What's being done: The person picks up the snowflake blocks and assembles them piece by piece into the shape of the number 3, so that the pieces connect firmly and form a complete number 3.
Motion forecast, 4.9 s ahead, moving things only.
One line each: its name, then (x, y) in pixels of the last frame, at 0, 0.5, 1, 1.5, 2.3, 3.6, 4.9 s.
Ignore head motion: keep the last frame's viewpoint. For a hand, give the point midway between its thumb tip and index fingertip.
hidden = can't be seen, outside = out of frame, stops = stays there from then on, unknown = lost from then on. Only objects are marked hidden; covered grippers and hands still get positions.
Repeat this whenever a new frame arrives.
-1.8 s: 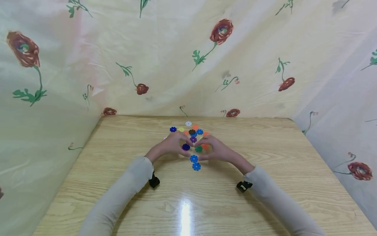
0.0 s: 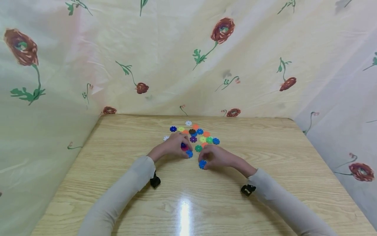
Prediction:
blue snowflake block: (190, 154) (189, 150) (189, 135) (190, 128) stops
blue snowflake block: (203, 165) (202, 158) (202, 135) (199, 128) stops
left hand: (197, 155) (196, 150) (195, 133) (196, 127) stops
right hand: (207, 165) (208, 156) (209, 134) (206, 127) (204, 127) stops

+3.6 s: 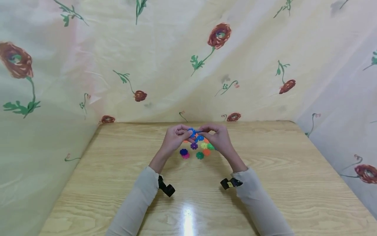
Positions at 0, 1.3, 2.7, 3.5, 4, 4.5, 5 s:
dark green snowflake block: (200, 155) (200, 155) (200, 155) (199, 154) (200, 146) (201, 130) (200, 128)
right hand: (205, 132) (202, 132) (204, 144) (204, 155) (204, 148) (205, 129) (207, 127)

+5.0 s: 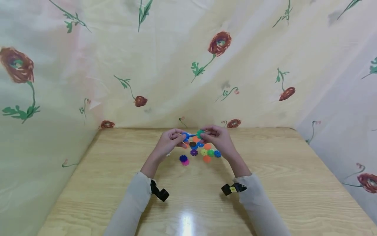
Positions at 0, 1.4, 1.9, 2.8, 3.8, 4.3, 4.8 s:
blue snowflake block: (186, 137) (184, 136) (184, 137) (183, 143) (177, 142) stops
dark green snowflake block: (200, 134) (197, 136) (197, 137) (194, 139) (187, 132) stops
blue snowflake block: hidden hidden hidden hidden (218, 153) (218, 153) (207, 142)
left hand: (192, 135) (195, 138) (195, 138) (201, 140) (191, 132) stops
right hand: (207, 132) (204, 134) (203, 135) (201, 137) (222, 149) (225, 153) (214, 141)

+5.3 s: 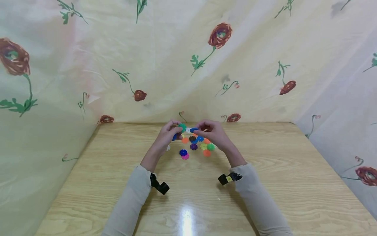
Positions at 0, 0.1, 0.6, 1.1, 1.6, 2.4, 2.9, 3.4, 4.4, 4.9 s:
blue snowflake block: (194, 130) (193, 129) (193, 130) (193, 130) (193, 130) (195, 130) (191, 130) (186, 128) stops
right hand: (201, 131) (201, 131) (199, 130) (199, 130) (199, 131) (199, 130) (197, 130) (201, 130) (215, 148) (213, 142)

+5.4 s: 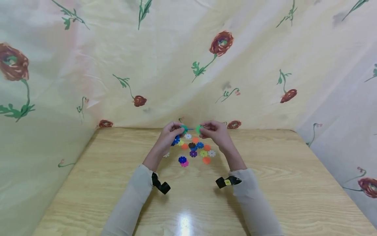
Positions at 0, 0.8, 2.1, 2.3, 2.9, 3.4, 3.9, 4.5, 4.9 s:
light green snowflake block: (199, 130) (197, 130) (197, 130) (196, 131) (196, 130) (196, 127) (195, 129) (191, 128) (188, 125)
left hand: (190, 127) (190, 127) (194, 129) (194, 129) (195, 128) (195, 124) (199, 128) (194, 126) (191, 125)
right hand: (206, 128) (204, 128) (203, 128) (203, 129) (203, 129) (204, 125) (203, 127) (200, 128) (204, 140)

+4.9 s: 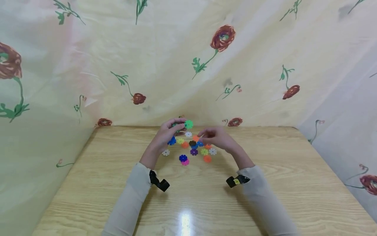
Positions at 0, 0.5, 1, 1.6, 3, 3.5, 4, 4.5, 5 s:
blue snowflake block: (172, 141) (172, 141) (171, 142) (172, 143) (175, 148) (177, 152) (179, 151) (182, 150) (178, 150)
dark green snowflake block: (178, 130) (177, 133) (176, 134) (177, 133) (179, 135) stops
orange snowflake block: (207, 159) (207, 159) (206, 157) (200, 129) (195, 128) (193, 129) stops
right hand: (205, 139) (211, 158) (211, 157) (206, 129) (200, 128) stops

